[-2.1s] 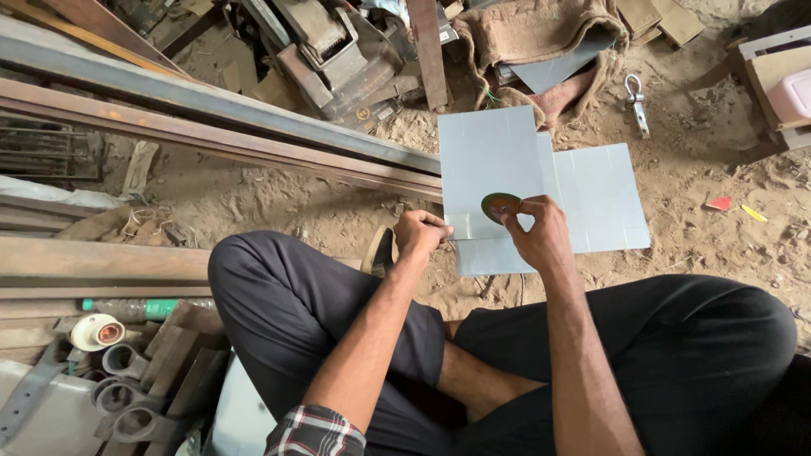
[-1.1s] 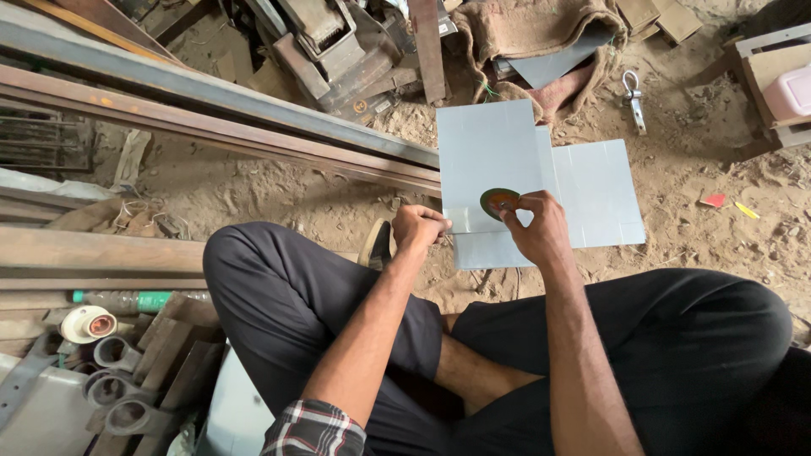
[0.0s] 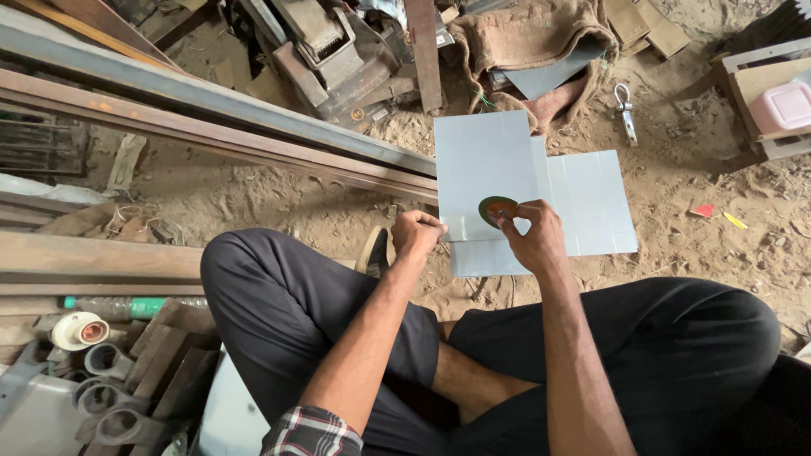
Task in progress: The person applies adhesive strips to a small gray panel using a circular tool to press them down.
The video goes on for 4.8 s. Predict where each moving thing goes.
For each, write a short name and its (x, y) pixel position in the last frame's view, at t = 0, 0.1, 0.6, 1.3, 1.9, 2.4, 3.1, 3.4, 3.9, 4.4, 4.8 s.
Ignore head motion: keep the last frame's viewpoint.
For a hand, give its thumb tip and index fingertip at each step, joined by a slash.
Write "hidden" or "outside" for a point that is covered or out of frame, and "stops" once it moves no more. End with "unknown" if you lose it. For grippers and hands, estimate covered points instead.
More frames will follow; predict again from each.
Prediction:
green and orange abrasive disc: (499, 212) (499, 212) (498, 214) (529, 189) (516, 199) (477, 221) (472, 228) (473, 217) (473, 230) (469, 229) (476, 231)
right hand: (503, 220)/(507, 213) (504, 222)/(508, 213) (503, 223)/(509, 213) (533, 199)/(535, 189) (520, 207)/(522, 202) (468, 223)/(482, 232) (462, 231)/(470, 239) (469, 217)/(475, 235) (464, 225)/(469, 234) (462, 230)/(467, 228) (471, 234)/(481, 242)

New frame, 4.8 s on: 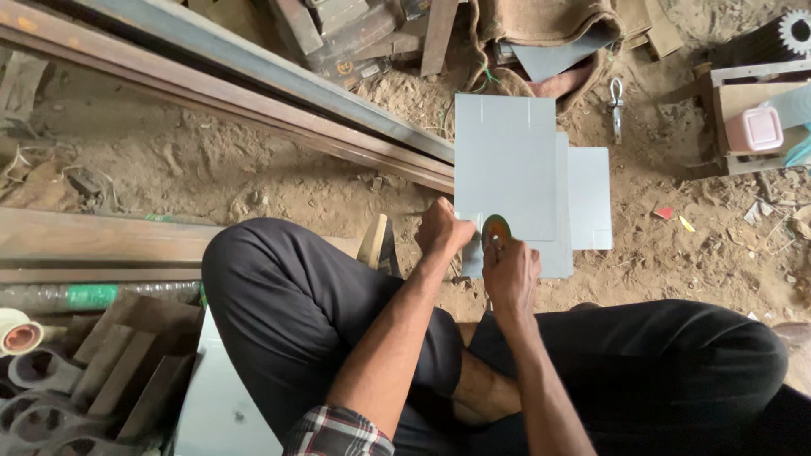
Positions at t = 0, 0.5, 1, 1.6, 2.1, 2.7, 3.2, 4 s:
green and orange abrasive disc: (495, 234) (497, 237) (496, 231) (497, 216) (496, 208) (496, 232) (498, 226) (495, 223)
right hand: (491, 237)/(497, 246) (492, 238)/(496, 245) (496, 239)/(497, 231) (493, 221)/(493, 234) (489, 214)/(500, 223) (488, 233)/(494, 241) (494, 234)/(492, 236) (489, 226)/(489, 235)

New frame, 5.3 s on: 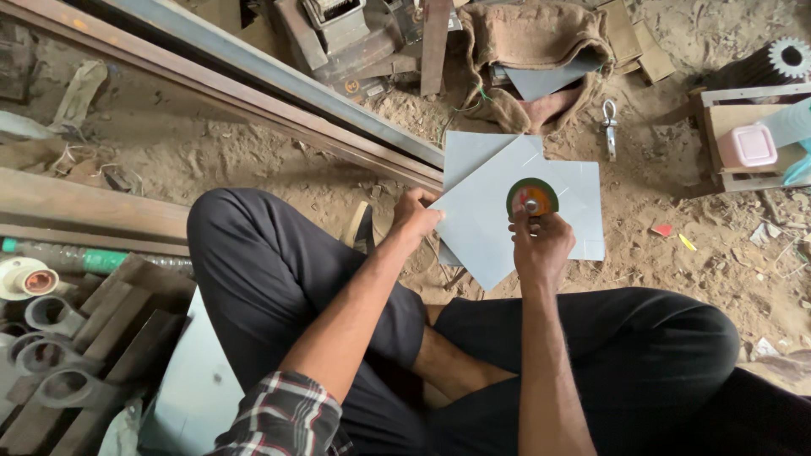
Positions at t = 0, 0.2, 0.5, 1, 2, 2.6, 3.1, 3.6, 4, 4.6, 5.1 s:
green and orange abrasive disc: (532, 203) (498, 203) (463, 197) (443, 184) (445, 194) (441, 192) (449, 201) (435, 186) (440, 185) (571, 197) (568, 202)
gray metal panel with scribed marks: (504, 210) (501, 205) (499, 200) (495, 195) (495, 196) (489, 196) (492, 197) (492, 199) (492, 200) (492, 188) (492, 188)
small pale square strip: (438, 212) (436, 208) (437, 206) (438, 205) (441, 205) (435, 205) (440, 206) (438, 207) (437, 206) (408, 157) (413, 182)
left hand: (443, 215)/(435, 205) (437, 209)/(428, 201) (440, 208)/(429, 203) (431, 201)/(430, 200) (429, 205)/(431, 206) (434, 204)/(428, 205) (430, 211)/(430, 209) (432, 207)/(429, 209) (435, 203)/(426, 205) (408, 157)/(395, 155) (415, 185)/(407, 179)
right hand: (523, 209)/(525, 216) (499, 211)/(501, 208) (462, 205)/(465, 196) (443, 191)/(448, 191) (444, 199)/(445, 196) (443, 196)/(447, 203) (449, 208)/(443, 195) (440, 196)/(442, 196) (446, 191)/(447, 186) (555, 203)/(571, 207) (555, 209)/(564, 210)

